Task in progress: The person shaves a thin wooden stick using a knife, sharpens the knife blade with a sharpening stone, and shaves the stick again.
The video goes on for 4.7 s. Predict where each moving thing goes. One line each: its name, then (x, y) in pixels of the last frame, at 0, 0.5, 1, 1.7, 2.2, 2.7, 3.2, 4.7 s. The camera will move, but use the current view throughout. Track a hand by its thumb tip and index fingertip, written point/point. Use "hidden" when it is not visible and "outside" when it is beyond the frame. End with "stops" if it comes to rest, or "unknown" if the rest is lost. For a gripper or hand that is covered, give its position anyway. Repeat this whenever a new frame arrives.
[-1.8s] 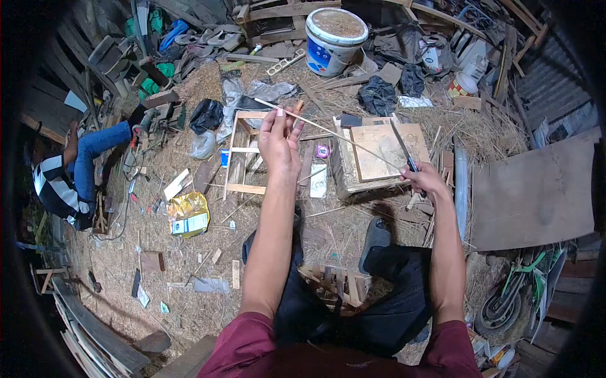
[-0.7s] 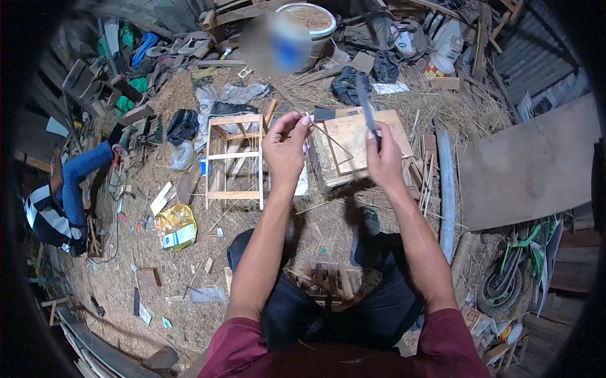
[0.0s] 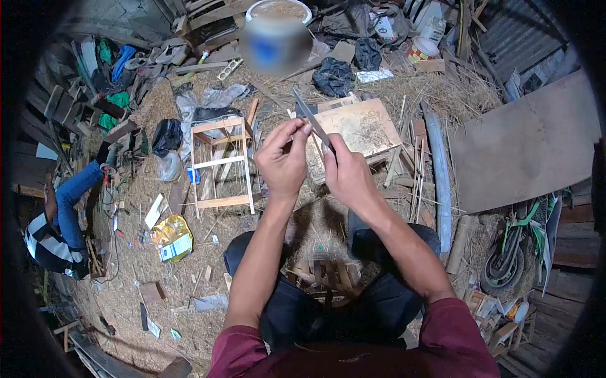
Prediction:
knife with black handle: (315, 124) (341, 154) (346, 160) (346, 162) (339, 157) (337, 154) (342, 158) (343, 149)
left hand: (304, 130)/(300, 123) (292, 122)/(289, 116) (298, 120)/(297, 120) (298, 124)/(295, 123) (294, 125)/(291, 125) (290, 123)/(286, 126) (290, 122)/(288, 127) (315, 121)/(310, 126)
right hand: (330, 154)/(330, 146) (344, 172)/(347, 169) (348, 179)/(350, 167) (349, 177)/(348, 166) (347, 177)/(348, 164) (349, 179)/(347, 162) (344, 172)/(346, 160) (347, 164)/(350, 153)

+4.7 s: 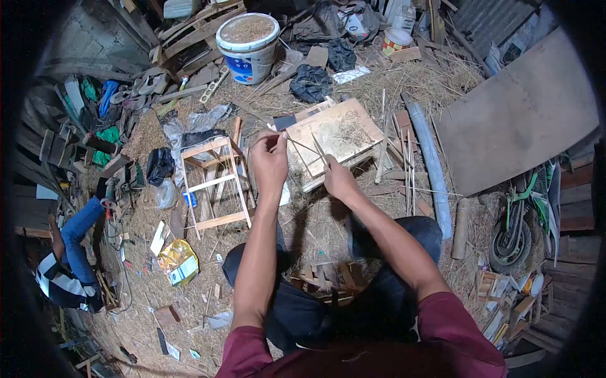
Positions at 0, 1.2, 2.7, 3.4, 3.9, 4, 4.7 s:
thin wooden stick: (294, 142) (404, 188) (416, 202) (416, 199) (411, 198) (415, 191) (372, 239)
knife with black handle: (323, 155) (383, 235) (388, 227) (386, 237) (386, 232) (386, 228) (408, 216)
left hand: (285, 134)/(281, 139) (376, 238)/(376, 244) (381, 250)/(380, 261) (382, 244)/(380, 254) (382, 244)/(379, 255) (386, 237)/(383, 247) (333, 296)/(334, 306)
right hand: (328, 169)/(331, 157) (402, 234)/(401, 242) (405, 232)/(406, 237) (403, 237)/(403, 242) (406, 233)/(408, 241) (405, 231)/(407, 237) (422, 224)/(422, 228)

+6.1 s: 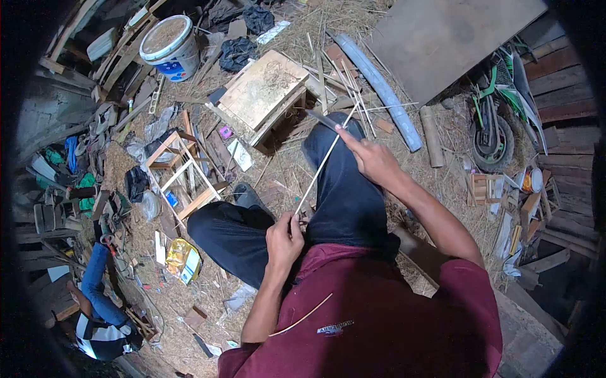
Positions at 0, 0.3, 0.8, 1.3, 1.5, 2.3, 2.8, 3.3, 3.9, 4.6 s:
thin wooden stick: (328, 155) (348, 108) (329, 139) (333, 133) (341, 111) (312, 177) (296, 148) (168, 139) (212, 113) (207, 100)
knife with black handle: (337, 129) (327, 139) (326, 143) (330, 140) (332, 134) (340, 127) (352, 102) (244, 100) (269, 130) (281, 140)
left hand: (296, 217)/(298, 219) (319, 160)/(316, 160) (302, 201)/(303, 199) (305, 193)/(306, 194) (317, 166)/(318, 169) (285, 243)/(289, 245) (273, 223)/(278, 222) (206, 205)/(215, 202) (226, 140)/(232, 140) (222, 126)/(228, 125)
right hand: (357, 153)/(339, 131) (352, 159)/(329, 138) (352, 162)/(327, 142) (355, 162)/(332, 139) (356, 158)/(336, 135) (360, 148)/(346, 124) (346, 115)/(361, 94) (265, 109)/(260, 124) (273, 134)/(276, 137) (296, 156)/(287, 138)

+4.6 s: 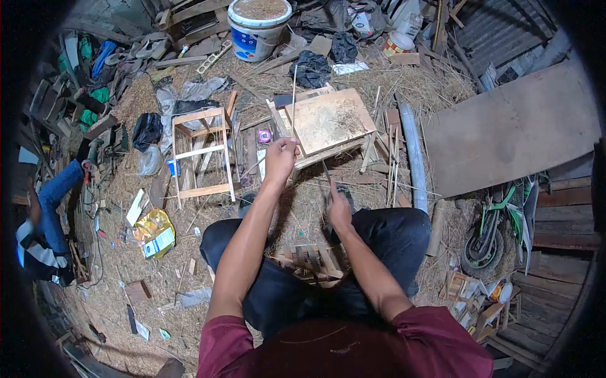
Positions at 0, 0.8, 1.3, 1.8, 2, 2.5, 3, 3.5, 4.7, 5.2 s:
thin wooden stick: (294, 104) (307, 102) (323, 106) (322, 115) (329, 110) (319, 120) (318, 124) (323, 122) (331, 123) (343, 115)
knife with black handle: (329, 180) (405, 232) (400, 224) (397, 256) (407, 234) (416, 226) (394, 219) (407, 205) (384, 232) (377, 232)
left hand: (294, 139)/(299, 142) (307, 138)/(311, 143) (320, 146)/(322, 150) (316, 158)/(320, 163) (320, 157)/(324, 161) (309, 163)/(313, 166) (305, 166)/(308, 170) (309, 165)/(312, 169) (317, 166)/(318, 170) (326, 164)/(328, 169)
right hand: (334, 201)/(334, 180) (409, 246)/(409, 247) (408, 241)/(408, 240) (402, 264)/(404, 264) (411, 243)/(411, 244) (428, 228)/(432, 229) (403, 229)/(408, 230) (414, 219)/(414, 218) (407, 242)/(397, 230) (389, 239)/(396, 237)

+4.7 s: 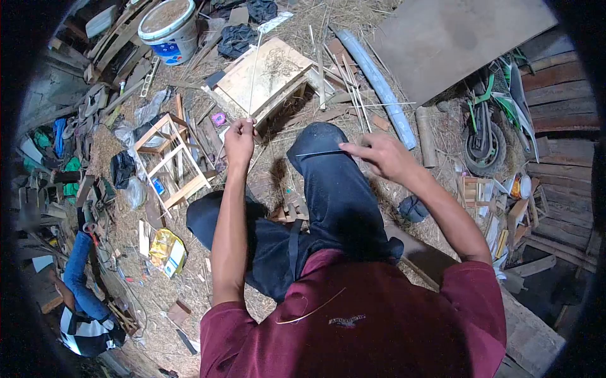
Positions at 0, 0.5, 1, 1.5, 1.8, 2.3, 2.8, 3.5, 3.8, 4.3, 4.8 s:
thin wooden stick: (254, 77) (259, 64) (243, 48) (220, 66) (241, 76) (240, 81) stops
knife with black handle: (333, 152) (327, 156) (322, 47) (260, 47) (253, 52) (219, 68) (196, 84) (177, 86) (188, 82) (210, 77) (220, 71)
rectangular sharpening stone: (215, 79) (215, 79) (215, 79) (215, 79) (215, 79) (215, 79) (214, 79) (218, 70) (205, 69) (262, 31) (292, 32)
left hand: (249, 119)/(254, 123) (253, 113)/(260, 118) (236, 116)/(245, 111) (231, 102)/(234, 101) (248, 101)/(241, 105) (218, 73)/(222, 72) (196, 85)/(200, 85) (176, 85)/(179, 86) (191, 87)/(190, 88) (210, 86)/(209, 89) (223, 78)/(224, 81)
right hand: (366, 154)/(347, 145) (342, 157)/(352, 154) (331, 69)/(328, 60) (259, 54)/(265, 59) (255, 58)/(261, 60) (227, 65)/(229, 76) (215, 68)/(218, 69) (204, 67)/(205, 59) (188, 62)/(196, 55) (241, 20)/(251, 23) (288, 20)/(273, 25)

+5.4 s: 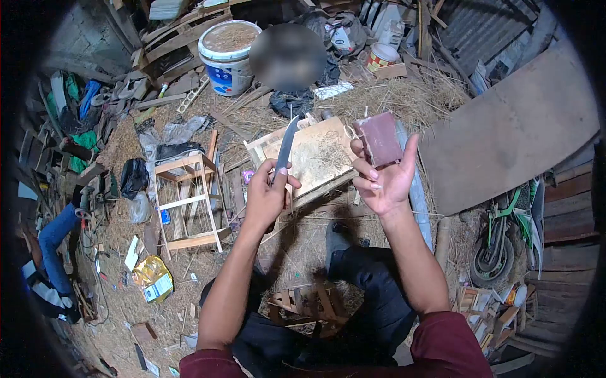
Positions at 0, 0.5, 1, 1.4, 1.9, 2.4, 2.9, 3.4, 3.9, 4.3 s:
knife with black handle: (283, 157) (272, 158) (263, 160) (263, 161) (257, 159) (279, 180) (282, 187) (284, 189) (282, 194) (276, 197)
rectangular sharpening stone: (380, 139) (361, 144) (342, 147) (332, 153) (327, 152) (303, 151) (313, 154) (313, 161) (306, 163) (300, 170)
left hand: (285, 169)/(289, 167) (276, 167)/(281, 166) (267, 170)/(272, 169) (268, 170)/(272, 169) (261, 169)/(262, 160) (283, 189)/(285, 163) (284, 200)/(287, 177) (282, 204)/(289, 183) (286, 205)/(287, 183) (281, 205)/(285, 184)
right hand: (399, 135)/(362, 128) (375, 139)/(353, 139) (364, 134)/(334, 138) (344, 145)/(325, 141) (338, 143)/(318, 139) (295, 166)/(299, 135) (300, 165)/(306, 137) (300, 176)/(305, 146) (296, 178)/(298, 152) (288, 188)/(286, 164)

